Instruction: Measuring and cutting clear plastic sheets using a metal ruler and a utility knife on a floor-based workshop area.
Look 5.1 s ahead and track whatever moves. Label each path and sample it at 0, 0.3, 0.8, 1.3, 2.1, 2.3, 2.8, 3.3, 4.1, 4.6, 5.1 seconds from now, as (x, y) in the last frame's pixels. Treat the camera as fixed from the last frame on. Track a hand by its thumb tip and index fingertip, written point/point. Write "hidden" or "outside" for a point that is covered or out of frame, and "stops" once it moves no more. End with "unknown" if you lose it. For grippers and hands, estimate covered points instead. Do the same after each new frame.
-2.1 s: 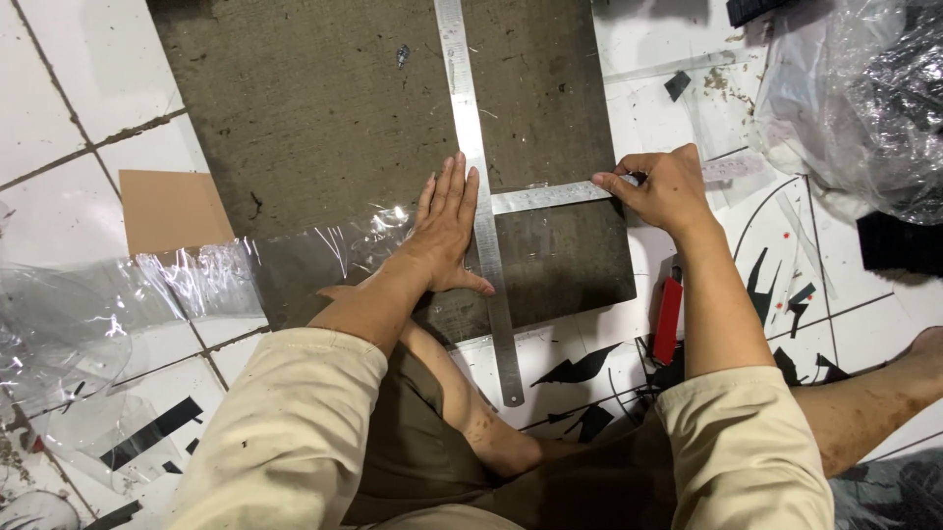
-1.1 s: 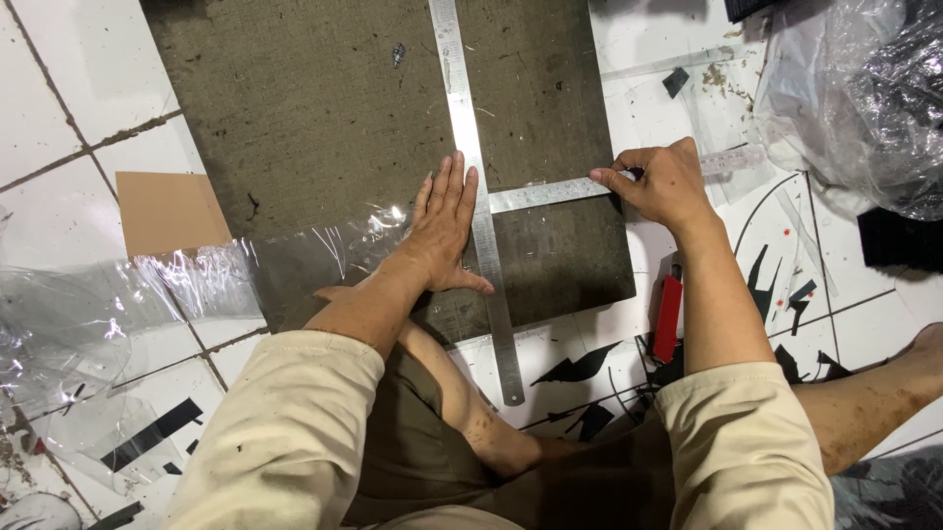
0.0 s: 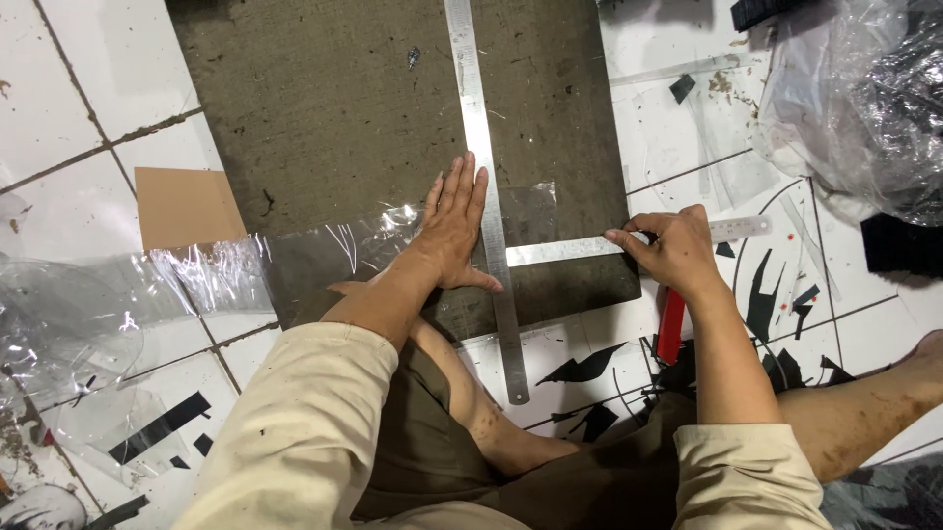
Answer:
long steel ruler: (479, 153) (479, 152) (478, 150) (479, 162) (471, 182) (471, 179) (473, 170) (477, 166) (477, 160) (478, 167) (474, 154)
short steel ruler: (638, 241) (637, 240) (637, 240) (625, 221) (566, 227) stops
red utility knife: (670, 321) (670, 321) (670, 321) (670, 321) (652, 302) (564, 287) (507, 240) (525, 318) (512, 242) (537, 283) (507, 233)
long clear plastic strip: (253, 275) (253, 275) (251, 274) (248, 278) (215, 303) (217, 301) (217, 295) (233, 293) (233, 282) (222, 298) (219, 274)
left hand: (499, 292)/(483, 167) (498, 290)/(482, 166) (499, 289)/(481, 166) (497, 288)/(482, 168) (486, 265)/(473, 183) (486, 265)/(473, 184) (486, 267)/(475, 183) (491, 261)/(478, 177) stops
right hand: (608, 236)/(624, 235) (608, 234)/(625, 236) (609, 234)/(625, 235) (627, 222)/(626, 211) (655, 294)/(661, 276) (557, 286)/(565, 248) (515, 251)/(511, 209) (533, 344)/(526, 292) (519, 269)/(511, 218) (540, 304)/(533, 257) (508, 263)/(499, 213)

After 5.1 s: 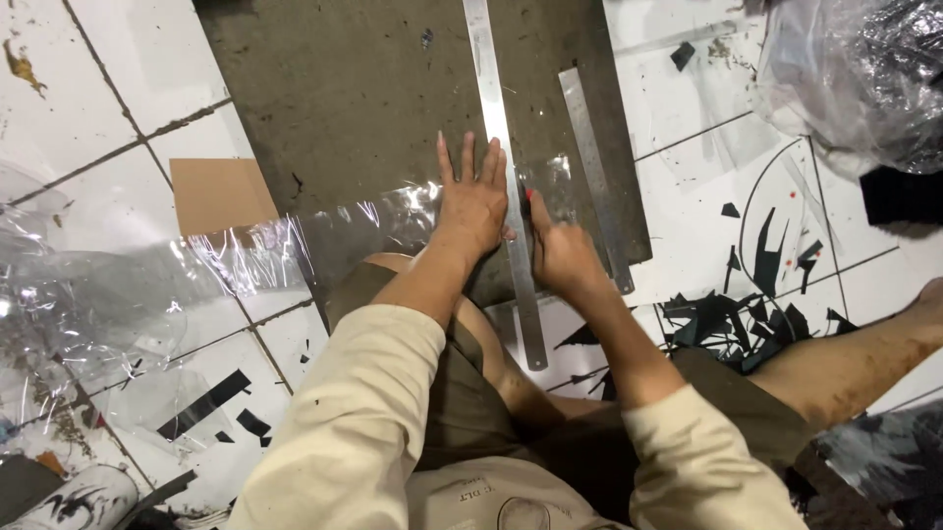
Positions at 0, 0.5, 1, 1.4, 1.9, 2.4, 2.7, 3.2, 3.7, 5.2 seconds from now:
long steel ruler: (500, 140) (495, 154) (492, 183) (492, 183) (492, 183) (492, 183) (490, 176) (503, 161) (521, 134) (521, 128)
short steel ruler: (595, 180) (595, 180) (585, 200) (581, 208) (581, 208) (581, 208) (581, 208) (581, 208) (581, 208) (677, 219)
red utility knife: (533, 213) (601, 259) (608, 213) (662, 246) (660, 277) stops
long clear plastic strip: (284, 252) (277, 274) (243, 274) (243, 274) (243, 274) (221, 283) (225, 301) (339, 267) (359, 273) (380, 231)
small clear plastic piece: hidden (545, 211) (536, 212) (301, 60) outside outside outside outside outside hidden
left hand: (513, 242)/(499, 158) (508, 245)/(496, 164) (520, 219)/(510, 206) (279, 86)/(276, 67) outside (389, 226)/(378, 193) (395, 221)/(384, 215) (469, 193)/(464, 175) (539, 257)/(519, 165) (533, 265)/(528, 156)
right hand: (535, 242)/(524, 196) (573, 275)/(587, 265) (563, 221)/(586, 215) (644, 247)/(659, 239) (644, 289)/(668, 285) (554, 307)/(579, 290) (514, 332)/(530, 295) (517, 322)/(534, 288) (531, 313)/(549, 283) (681, 214)/(712, 219)

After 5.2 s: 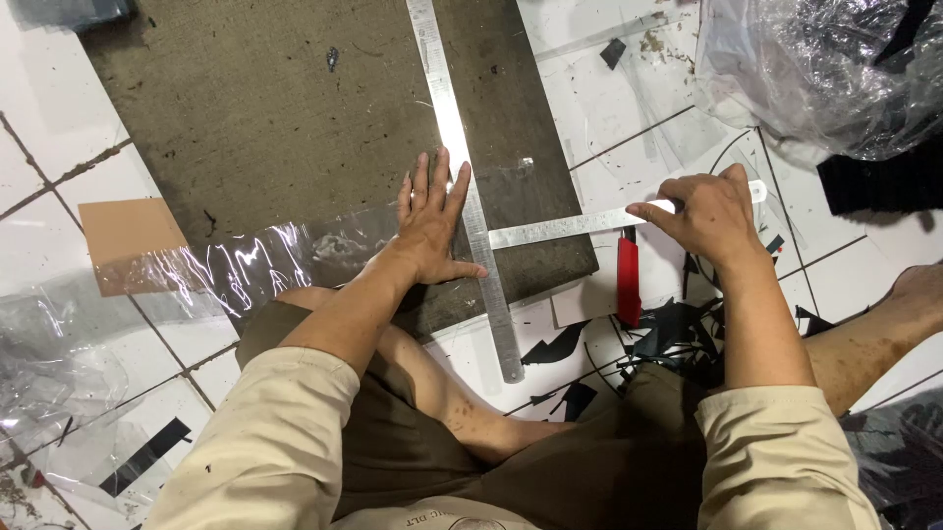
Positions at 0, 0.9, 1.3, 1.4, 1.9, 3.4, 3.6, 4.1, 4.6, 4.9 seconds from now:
long steel ruler: (454, 137) (450, 139) (450, 141) (453, 145) (455, 144) (444, 173) (443, 179) (438, 166) stops
short steel ruler: (626, 216) (623, 211) (620, 208) (619, 189) (607, 164) (501, 205) stops
red utility knife: (628, 275) (628, 275) (628, 275) (628, 275) (628, 275) (628, 275) (611, 267) (520, 258) (486, 225) (499, 260)
long clear plastic strip: (265, 264) (263, 265) (266, 266) (270, 267) (271, 267) (255, 284) (248, 290) (242, 286) stops
right hand: (631, 211)/(665, 212) (631, 205)/(665, 204) (639, 201)/(666, 198) (641, 184)/(669, 182) (624, 159)/(656, 156) (562, 260)/(584, 234) (590, 268)/(621, 247) (524, 268)/(526, 229) (500, 239)/(490, 202) (511, 287)/(500, 237)

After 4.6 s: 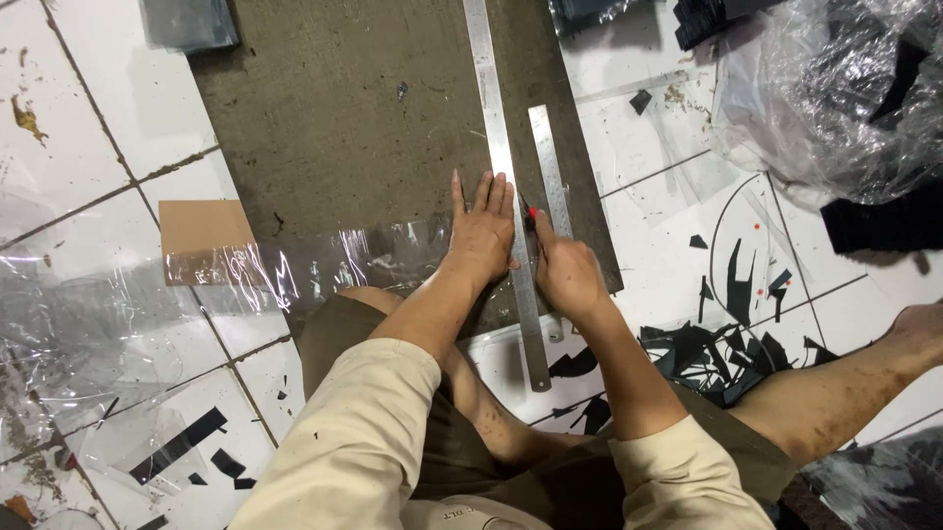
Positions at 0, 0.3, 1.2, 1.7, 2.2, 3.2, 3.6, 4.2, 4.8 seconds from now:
long steel ruler: (502, 171) (510, 171) (512, 165) (508, 166) (506, 161) (499, 181) (485, 211) stops
short steel ruler: (558, 215) (558, 215) (558, 215) (558, 215) (558, 215) (561, 206) (591, 224) (549, 250) (536, 240)
red utility knife: (535, 233) (546, 266) (539, 226) (564, 292) (536, 222) (604, 281) (608, 307) (584, 332) (632, 318)
long clear plastic strip: (312, 269) (311, 264) (312, 260) (315, 266) (311, 257) (267, 277) stops
small clear plastic piece: hidden hidden hidden hidden hidden (529, 222) (528, 212) (202, 10) (163, 3)
left hand: (514, 268)/(506, 188) (518, 268)/(511, 184) (517, 262)/(509, 180) (518, 260)/(507, 179) (514, 258)/(506, 177) (532, 233)/(518, 180) (521, 228)/(519, 185) outside (241, 50)/(204, 0)
right hand: (544, 248)/(536, 213) (552, 294)/(545, 246) (547, 246)/(539, 210) (569, 312)/(559, 265) (543, 243)/(536, 207) (578, 295)/(592, 290) (582, 309)/(592, 303) (567, 339)/(572, 337) (614, 333)/(640, 325)

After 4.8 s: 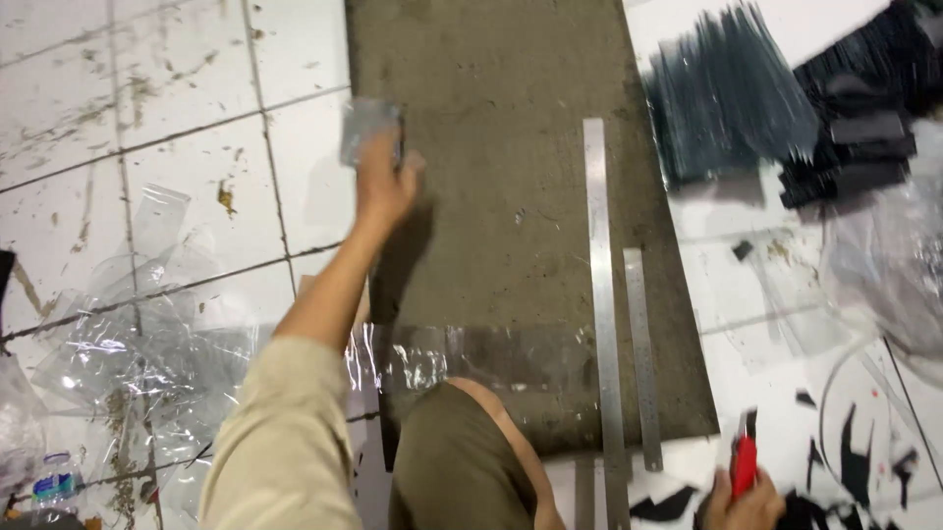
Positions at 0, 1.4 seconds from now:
long clear plastic strip: (390, 356) (380, 400)
left hand: (414, 170)/(399, 136) (525, 369)/(514, 305)
right hand: (719, 472)/(752, 470) (597, 444)/(622, 424)

